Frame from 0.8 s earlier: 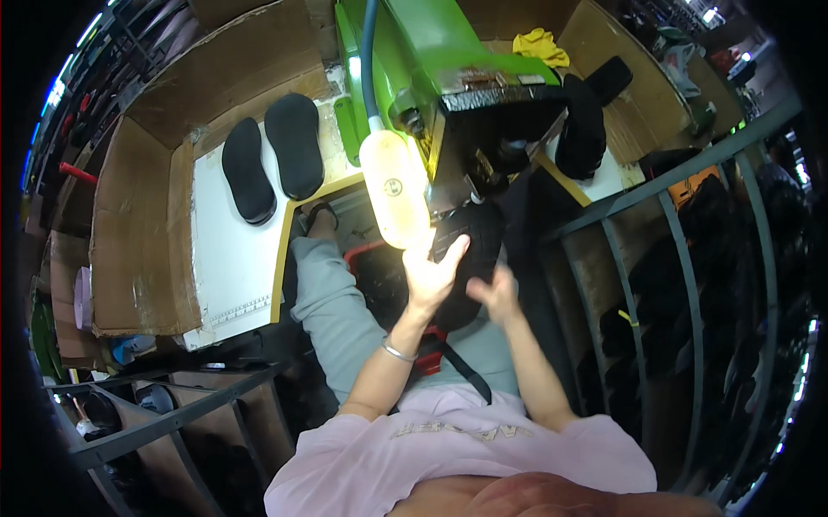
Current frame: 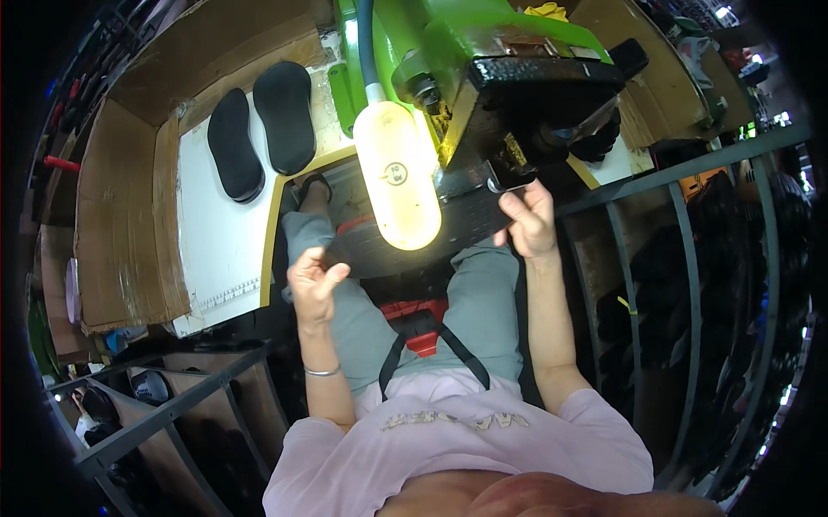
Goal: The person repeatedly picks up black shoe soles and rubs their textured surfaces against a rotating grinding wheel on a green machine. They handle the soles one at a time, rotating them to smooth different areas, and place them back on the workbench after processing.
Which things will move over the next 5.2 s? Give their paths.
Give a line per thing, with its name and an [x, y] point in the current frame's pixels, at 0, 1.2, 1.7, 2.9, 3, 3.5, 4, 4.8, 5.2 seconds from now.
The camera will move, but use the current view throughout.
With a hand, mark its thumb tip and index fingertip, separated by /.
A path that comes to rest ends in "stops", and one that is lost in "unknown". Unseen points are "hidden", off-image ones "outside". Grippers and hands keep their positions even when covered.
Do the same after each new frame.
black shoe sole: [420, 235] [472, 327] [281, 299] hidden hidden hidden hidden [274, 123] hidden
stack of black shoe soles: hidden hidden hidden [587, 81] [570, 75] [583, 76] [583, 76] [673, 160] outside
stack of black shoe soles: [598, 134] [598, 134] [598, 134] [601, 103] [595, 98] [592, 93] [591, 94] [696, 144] [647, 141]
left hand: [347, 268]/[337, 252] [364, 192]/[374, 192] [346, 297]/[347, 287] [540, 80]/[514, 82] [533, 78]/[500, 79] [549, 82]/[524, 68] [569, 96]/[557, 84] [626, 237]/[626, 173] [363, 429]/[238, 403]
right hand: [502, 199]/[499, 176] [497, 330]/[507, 317] [383, 336]/[368, 340] [616, 107]/[623, 117] [598, 92]/[611, 102] [580, 90]/[602, 99] [585, 89]/[595, 99] [673, 209]/[670, 189] [494, 333]/[556, 251]

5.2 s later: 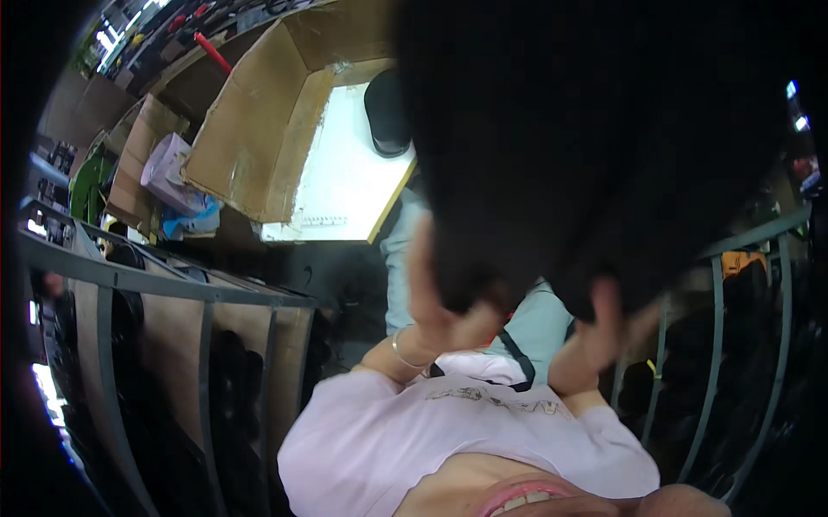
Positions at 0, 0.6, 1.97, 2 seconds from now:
stack of black shoe soles: [498, 142] [393, 99] hidden hidden
stack of black shoe soles: [673, 142] [438, 97] hidden hidden
left hand: [490, 295]/[436, 212] [390, 116]/[382, 116] [613, 185]/[605, 190] [613, 195]/[606, 200]
right hand: [589, 259]/[629, 225] [446, 113]/[470, 110] [649, 220]/[637, 220] [649, 236]/[638, 231]

